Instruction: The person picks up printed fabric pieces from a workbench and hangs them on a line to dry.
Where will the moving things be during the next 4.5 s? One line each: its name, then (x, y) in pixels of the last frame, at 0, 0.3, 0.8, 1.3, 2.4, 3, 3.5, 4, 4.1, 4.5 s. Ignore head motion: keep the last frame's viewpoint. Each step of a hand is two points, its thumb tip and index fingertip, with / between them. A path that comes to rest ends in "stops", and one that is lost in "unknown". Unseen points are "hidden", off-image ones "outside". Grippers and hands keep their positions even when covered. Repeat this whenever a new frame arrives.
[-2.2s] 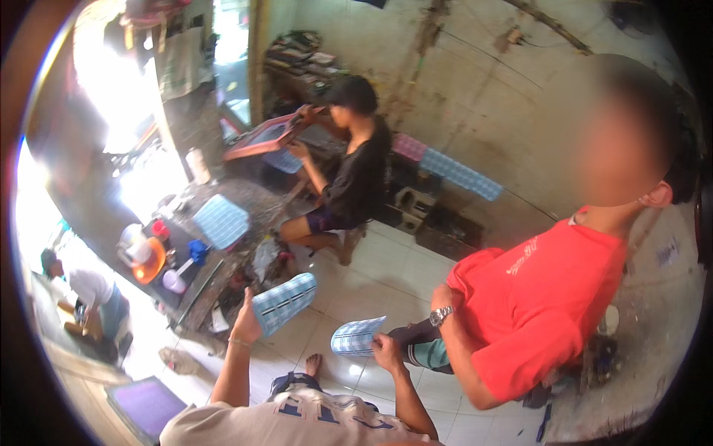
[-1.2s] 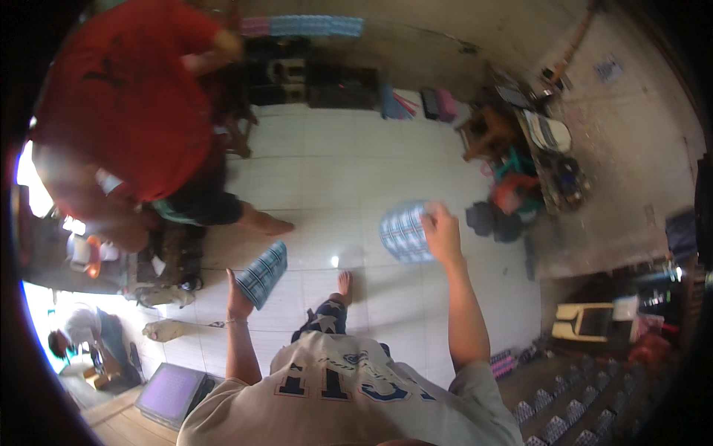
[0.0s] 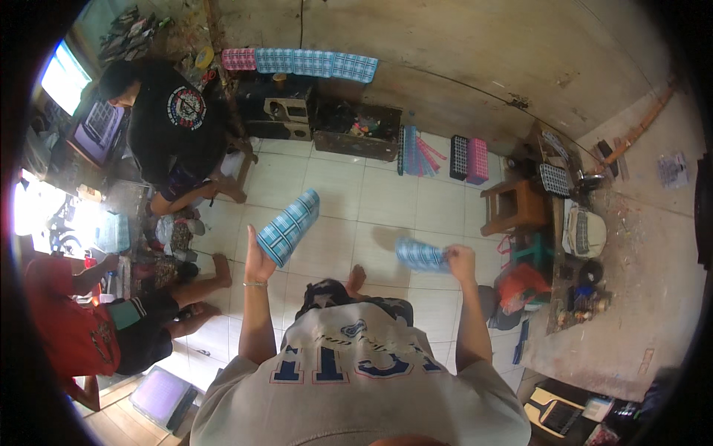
blue plaid fabric piece: (423, 255) (419, 164) (399, 62) (391, 86) (379, 84) stops
blue plaid fabric piece: (289, 227) (280, 186) (281, 133) (293, 151) (359, 85) (388, 84) (443, 70) (432, 89) stops
left hand: (250, 226)/(281, 223) (243, 184)/(270, 176) (253, 114)/(277, 112) (271, 128)/(293, 125) (327, 69)/(345, 73) (346, 78)/(353, 90) (332, 139)/(331, 156) (323, 176)/(323, 193) (325, 180)/(326, 197) (332, 179)/(332, 196)
right hand: (447, 255)/(447, 251) (443, 162)/(443, 159) (421, 72)/(421, 68) (413, 83)/(414, 80) (399, 58)/(391, 51) (415, 79)/(413, 77) (461, 88)/(460, 85) (451, 99)/(451, 95) (450, 100)/(449, 96) (453, 94)/(452, 93)

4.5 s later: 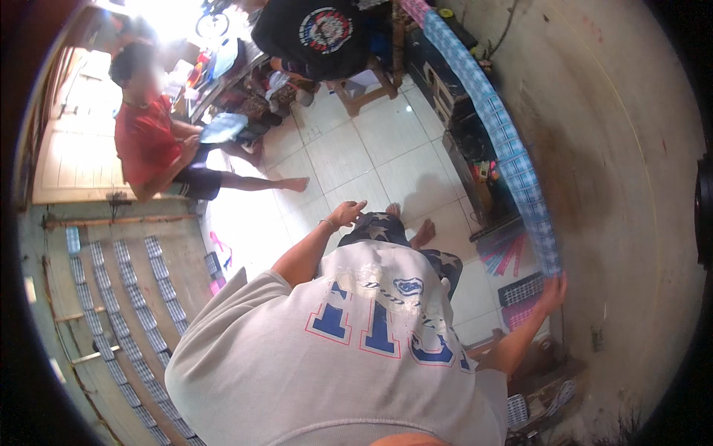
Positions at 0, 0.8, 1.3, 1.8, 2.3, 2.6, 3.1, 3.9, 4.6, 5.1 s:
blue plaid fabric piece: (544, 243) (535, 223) (535, 223) (535, 223) (535, 223) (535, 223) (535, 223) hidden hidden hidden
blue plaid fabric piece: hidden hidden hidden hidden (213, 73) (213, 73) (213, 73) (220, 70) (179, 80) (153, 93)
left hand: (365, 202)/(361, 210) (314, 230)/(322, 235) (304, 306)/(315, 308) (268, 250)/(276, 254) (250, 224)/(254, 229) (219, 235)/(225, 236) (202, 227)/(209, 231) (176, 170)/(179, 174) (172, 128)/(176, 131) (156, 89)/(161, 89)
right hand: (559, 273)/(564, 269) (431, 204)/(431, 206) (353, 185)/(356, 185) (350, 208)/(350, 212) (314, 212)/(317, 214) (265, 195)/(266, 197) (211, 152)/(213, 153) (223, 86)/(223, 87) (185, 74)/(186, 76) (160, 92)/(158, 94)

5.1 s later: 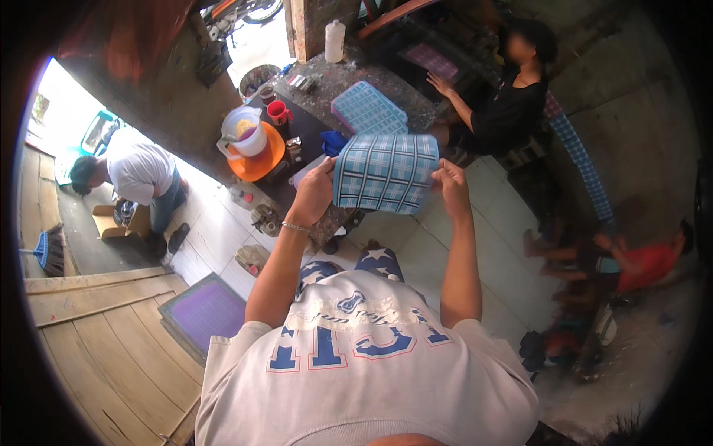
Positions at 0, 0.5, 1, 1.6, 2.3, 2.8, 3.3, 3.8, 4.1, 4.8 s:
blue plaid fabric piece: (384, 172) (355, 185) (351, 189) (362, 193) (380, 162) (408, 112) (391, 110) (373, 123) (375, 124) (385, 114)
left hand: (330, 161)/(349, 161) (311, 179)/(326, 180) (299, 180)/(318, 174) (313, 178)/(329, 179) (329, 158)/(338, 162) (363, 132)/(361, 125) (347, 137)/(346, 135) (334, 151)/(338, 147) (333, 155)/(338, 147) (335, 146)/(344, 137)
right hand: (435, 170)/(435, 176) (410, 186)/(414, 193) (407, 180)/(405, 180) (410, 181)/(409, 181) (411, 156)/(411, 159) (418, 114)/(414, 117) (416, 131)/(415, 135) (424, 165)/(422, 169) (425, 159)/(423, 163) (419, 164)/(417, 167)

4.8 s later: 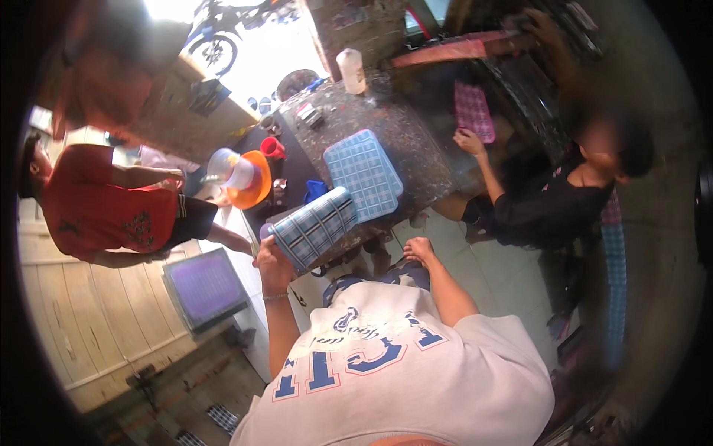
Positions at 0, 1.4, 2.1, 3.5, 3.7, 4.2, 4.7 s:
blue plaid fabric piece: (312, 227) (225, 277) (236, 269) (515, 354) (540, 346) (572, 371) (585, 374)
pink plaid fabric piece: (474, 111) (345, 193) (378, 205) (514, 420) (544, 419) outside (544, 442)
left hand: (271, 236)/(284, 229) (192, 295)/(199, 285) (205, 270)/(215, 266) (512, 340)/(516, 335) (540, 332)/(541, 331) (577, 361)/(579, 357) (590, 365)/(588, 364)
right hand: (408, 241)/(406, 243) (325, 207)/(324, 210) (370, 235)/(373, 231) (527, 423)/(525, 424) (545, 429)/(544, 429) outside (538, 443)/(537, 443)

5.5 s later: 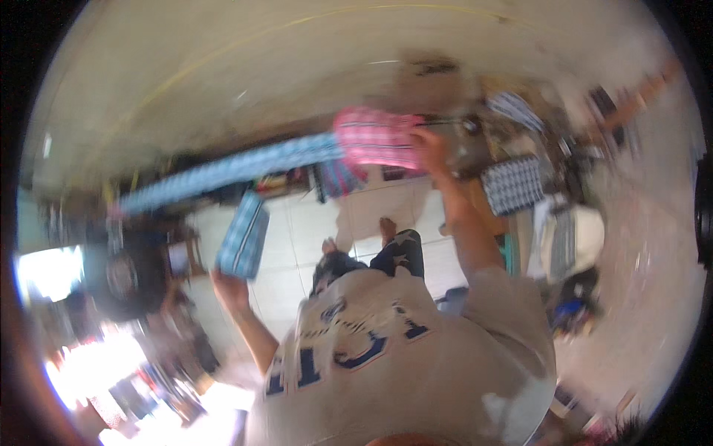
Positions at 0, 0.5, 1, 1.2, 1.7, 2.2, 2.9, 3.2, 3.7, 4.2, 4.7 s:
blue plaid fabric piece: (243, 235) (261, 235) (295, 228) (323, 217) (337, 209) (308, 186) (425, 124) (434, 111) (429, 118) (434, 113) (434, 113)
pink plaid fabric piece: (379, 138) (368, 143) (369, 126) stops
left hand: (214, 270)/(222, 256) (246, 229)/(251, 228) (260, 242)/(274, 233) (283, 230)/(295, 223) (298, 233)/(306, 228) (267, 219)/(277, 211) (307, 211)/(319, 212) (312, 234)/(321, 239) (314, 271)/(321, 275) (309, 277)/(316, 279) (296, 328)/(302, 322)
right hand: (410, 140)/(408, 136) (389, 125)/(386, 118) (400, 165)/(398, 159) (380, 182)/(377, 170) (366, 177)/(353, 168) (337, 149)/(324, 142) (463, 134)/(459, 130) (465, 114)/(463, 110) (459, 111)/(457, 104) (481, 116)/(482, 110) (331, 247)/(331, 244)

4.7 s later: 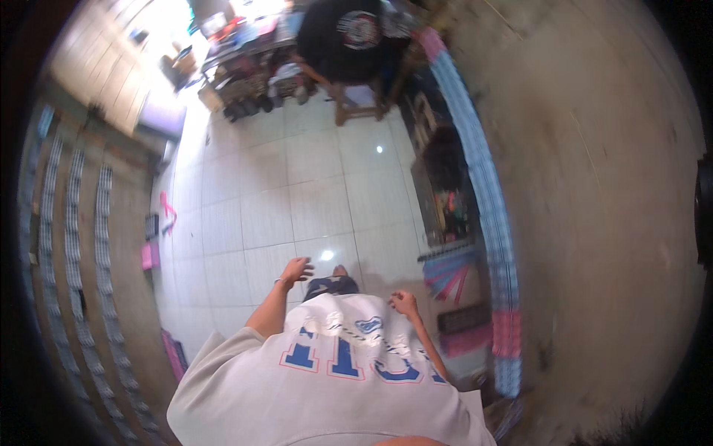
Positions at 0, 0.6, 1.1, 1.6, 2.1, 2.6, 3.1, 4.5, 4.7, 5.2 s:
blue plaid fabric piece: hidden (252, 35) (252, 35) (252, 35) (252, 35) (245, 24) (202, 7) (191, 28) (193, 31) (194, 34)
left hand: (308, 258)/(312, 261) (259, 271)/(264, 276) (249, 199)/(250, 206) (184, 144)/(189, 149) (187, 143)/(189, 150) (184, 84)/(187, 88) (199, 16)/(205, 14) (176, 31)/(180, 27) (178, 35)/(183, 33) (180, 39)/(184, 39)
right hand: (394, 296)/(395, 293) (373, 195)/(373, 196) (299, 101)/(298, 104) (271, 89)/(272, 93) (255, 53)/(257, 57) (243, 22)/(246, 24) outside (201, 14)/(200, 15) stops

